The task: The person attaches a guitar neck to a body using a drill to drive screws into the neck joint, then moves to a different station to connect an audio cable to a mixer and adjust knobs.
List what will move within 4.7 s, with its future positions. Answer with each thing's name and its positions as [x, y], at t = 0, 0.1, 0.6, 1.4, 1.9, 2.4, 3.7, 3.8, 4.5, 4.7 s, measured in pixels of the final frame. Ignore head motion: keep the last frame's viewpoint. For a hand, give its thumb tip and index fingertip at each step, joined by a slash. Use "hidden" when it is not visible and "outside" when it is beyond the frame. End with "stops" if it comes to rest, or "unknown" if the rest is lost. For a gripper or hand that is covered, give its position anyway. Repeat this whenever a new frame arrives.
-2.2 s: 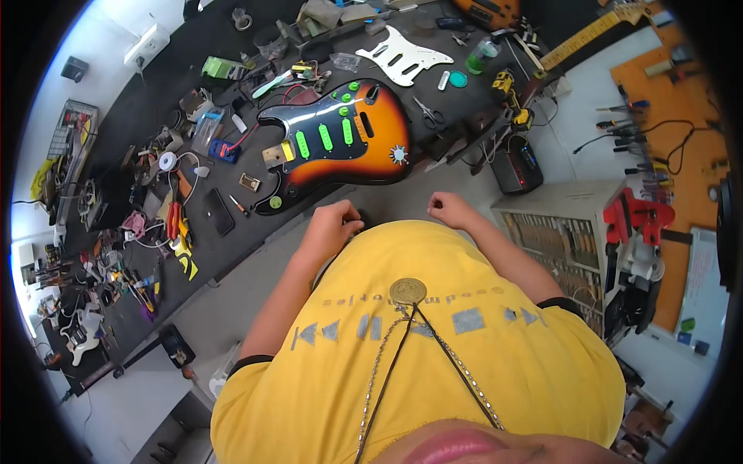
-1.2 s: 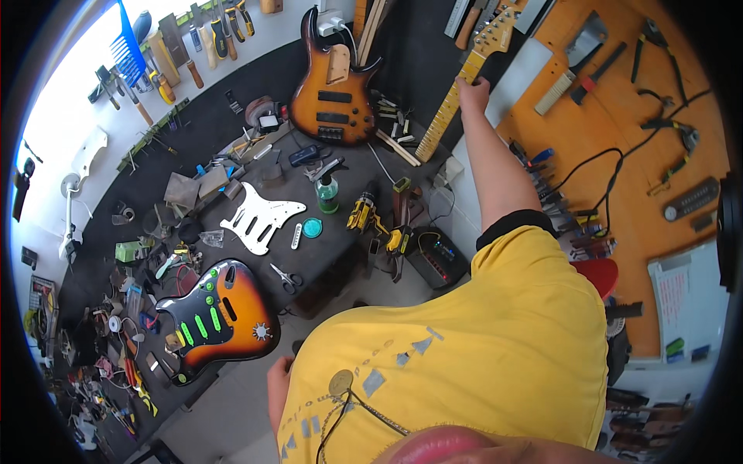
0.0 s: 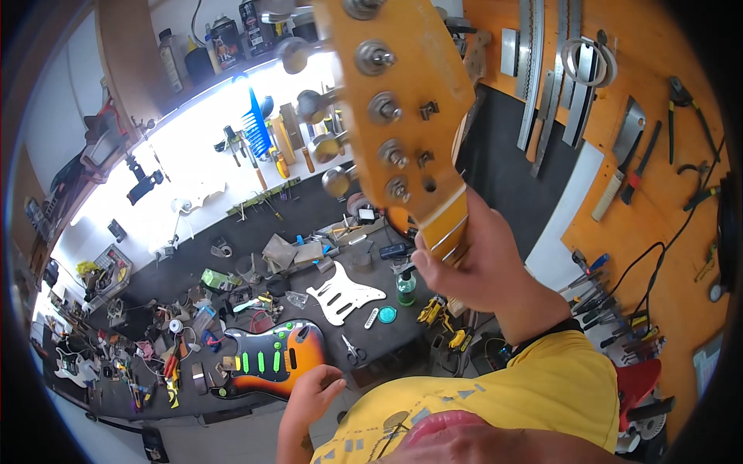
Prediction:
maple guitar neck: [443, 226] [425, 239] [212, 356] [128, 463] [118, 437] [116, 397] [126, 341] [127, 334] [177, 279] [181, 279]
sunburst guitar body with green pickups: [273, 360] [273, 360] [273, 360] [273, 360] [276, 356] [277, 327] [308, 337] [309, 336] [331, 336] [334, 338]
left hand: [345, 383]/[339, 375] [352, 386]/[347, 377] [288, 352]/[291, 346] [140, 459]/[125, 455] [135, 437]/[124, 433] [142, 402]/[128, 397] [134, 341]/[109, 322] [134, 332]/[110, 313] [156, 287]/[132, 257] [159, 290]/[138, 253]
right hand: [418, 257]/[423, 209] [402, 278]/[405, 230] [225, 356]/[207, 310] [228, 409]/[209, 396] [226, 392]/[205, 375] [239, 363]/[233, 345] [264, 284]/[265, 275] [264, 284]/[266, 276] [275, 291]/[276, 281] [278, 290]/[279, 280]

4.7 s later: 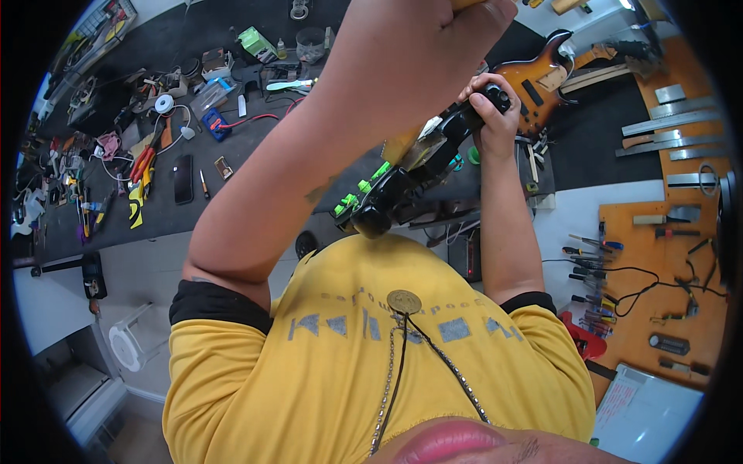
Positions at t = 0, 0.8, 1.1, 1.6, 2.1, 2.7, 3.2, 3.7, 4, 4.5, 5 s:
maple guitar neck: [467, 3] [469, 35] [444, 27] outside outside outside outside [284, 36] [305, 30] outside [363, 11]
sunburst guitar body with green pickups: [420, 165] [422, 163] [405, 148] [405, 147] [402, 146] [392, 147] [385, 155] [386, 160] [392, 159] [400, 143] [398, 143]
yellow and black cordless drill: [495, 181] [495, 181] [495, 181] [495, 181] [495, 181] [495, 181] [495, 181] [481, 180] [493, 183] [505, 227] [486, 202]
left hand: [516, 4]/outside [466, 103]/[470, 67] [451, 109]/[452, 84] [435, 142]/[440, 99] [423, 180]/[438, 114] [411, 175]/[418, 125] [403, 170]/[405, 114] [390, 168]/[380, 112] [396, 162]/[390, 107] [422, 159]/[426, 110] [422, 162]/[427, 114]
right hand: [473, 95]/[475, 84] [479, 93]/[480, 84] [466, 84]/[468, 77] [456, 76]/[460, 70] [450, 73]/[454, 66] [430, 157]/[458, 86] [442, 158]/[447, 129] [482, 196]/[495, 188] [495, 200]/[509, 188] [497, 242]/[502, 225] [481, 226]/[482, 200]

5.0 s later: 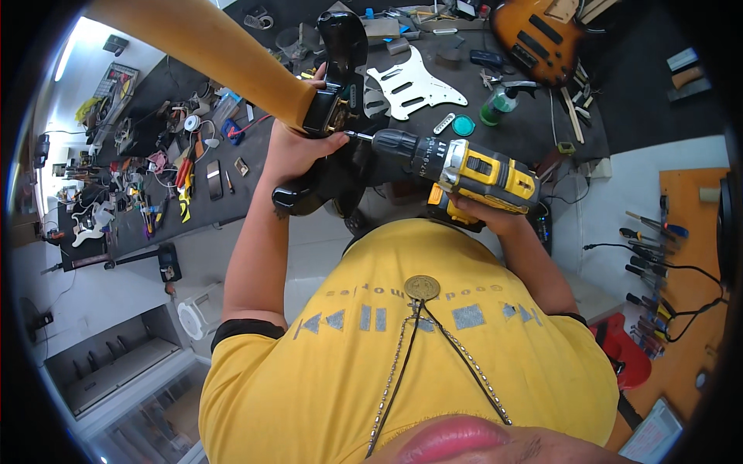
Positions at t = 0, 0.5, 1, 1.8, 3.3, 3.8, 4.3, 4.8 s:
maple guitar neck: [209, 46] [211, 59] [223, 59] [224, 58] [179, 66] [180, 62] [183, 56] [194, 55]
sunburst guitar body with green pickups: [339, 122] [336, 128] [334, 130] [332, 129] [326, 133] [330, 131] stops
yellow and black cordless drill: [467, 171] [458, 172] [458, 174] [442, 181] [453, 148] stops
left hand: [345, 139]/[331, 88] [342, 142]/[326, 88] [344, 146]/[330, 91] [342, 146]/[329, 93] [331, 144]/[312, 96] [335, 147]/[318, 98] stops
right hand: [454, 202]/[454, 169] [446, 205]/[444, 172] [448, 206]/[445, 177] [439, 200]/[431, 170] [446, 178]/[446, 153] [446, 176]/[445, 150] [443, 172]/[439, 149] [442, 166]/[442, 147]

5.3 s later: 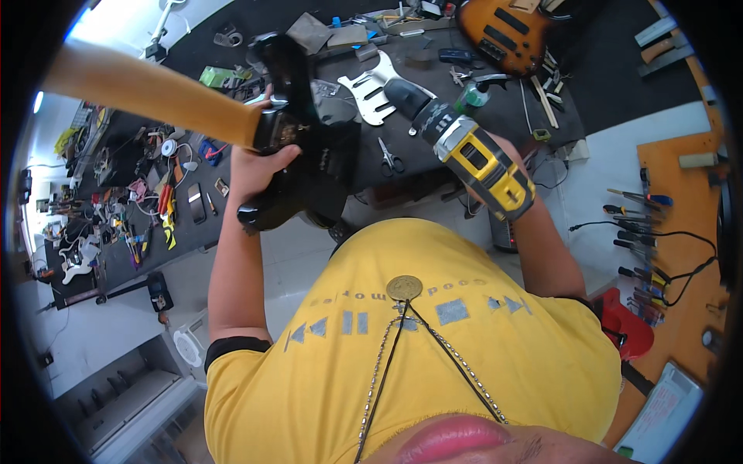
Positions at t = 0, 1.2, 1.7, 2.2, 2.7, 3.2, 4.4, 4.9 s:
maple guitar neck: [145, 90] [144, 114] [139, 111] [133, 129] [124, 126] stops
sunburst guitar body with green pickups: [302, 139] [303, 155] [299, 152] [294, 158] stops
yellow and black cordless drill: [470, 153] [475, 254] [445, 253] [441, 238] [438, 178] [410, 162] [402, 162] [398, 164]
left hand: [296, 149]/[274, 104] [299, 159]/[269, 111] [301, 160]/[274, 117] [296, 164]/[265, 123] [286, 157]/[259, 118] [281, 152]/[256, 117] [284, 157]/[258, 121] [286, 157]/[261, 122]
right hand: [456, 180]/[447, 145] [532, 213]/[452, 191] [494, 208]/[412, 192] [442, 278]/[412, 217] [428, 206]/[425, 180] [407, 196]/[399, 170] [401, 194]/[393, 173] [399, 195]/[390, 172]

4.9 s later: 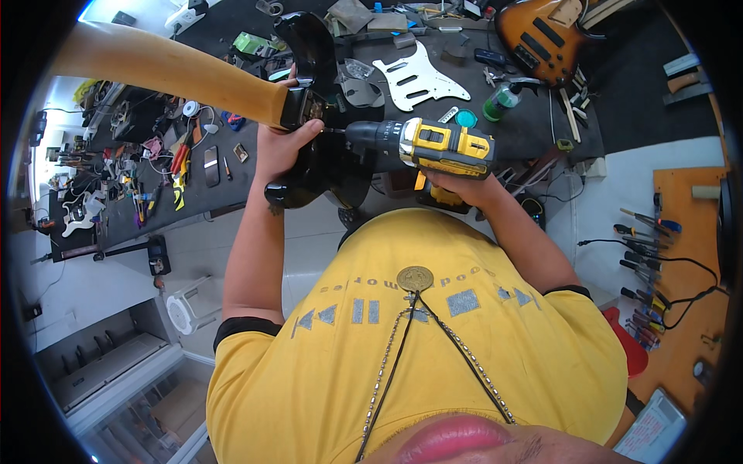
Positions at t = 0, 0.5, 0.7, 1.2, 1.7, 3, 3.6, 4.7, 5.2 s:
maple guitar neck: [163, 64] [163, 61] [165, 60] [158, 75] [155, 75] [157, 80] [158, 77] [162, 71] [166, 62]
yellow and black cordless drill: [431, 146] [425, 142] [422, 137] [430, 147] [436, 126] [436, 127] [440, 125] [430, 124] [457, 128]
right hand: [427, 176]/[421, 153] [421, 172]/[414, 149] [420, 172]/[412, 149] [428, 172]/[424, 156] [429, 154]/[425, 130] [430, 155]/[426, 131] [434, 155]/[428, 133] [426, 154]/[422, 134] [444, 159]/[444, 135]

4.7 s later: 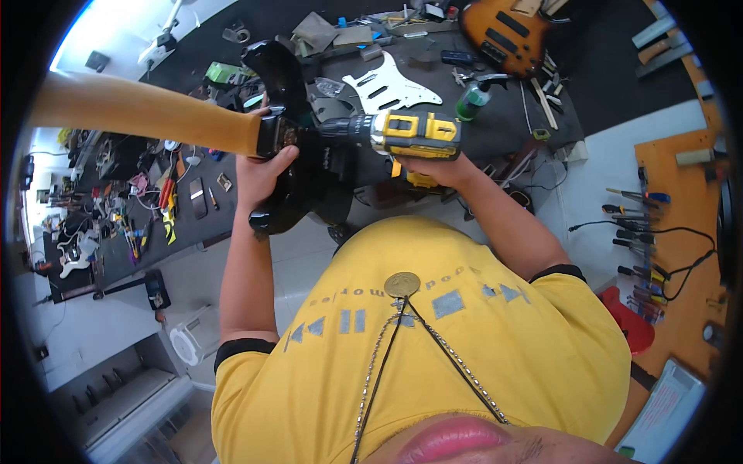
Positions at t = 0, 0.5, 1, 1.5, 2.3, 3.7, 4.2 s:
maple guitar neck: [139, 110] [142, 100] [141, 102] [141, 107] [133, 123] [139, 118] [124, 146]
yellow and black cordless drill: [403, 135] [430, 135] [405, 153] [402, 160] [408, 144] [418, 145] [484, 172]
left hand: [296, 149]/[273, 111] [301, 150]/[276, 109] [298, 152]/[277, 112] [299, 155]/[277, 113] [297, 158]/[272, 119] [302, 160]/[277, 119] [281, 160]/[255, 123]
right hand: [402, 165]/[396, 145] [421, 167]/[418, 144] [403, 183]/[394, 166] [403, 187]/[396, 169] [406, 175]/[399, 156] [427, 168]/[424, 145] [517, 133]/[455, 139]

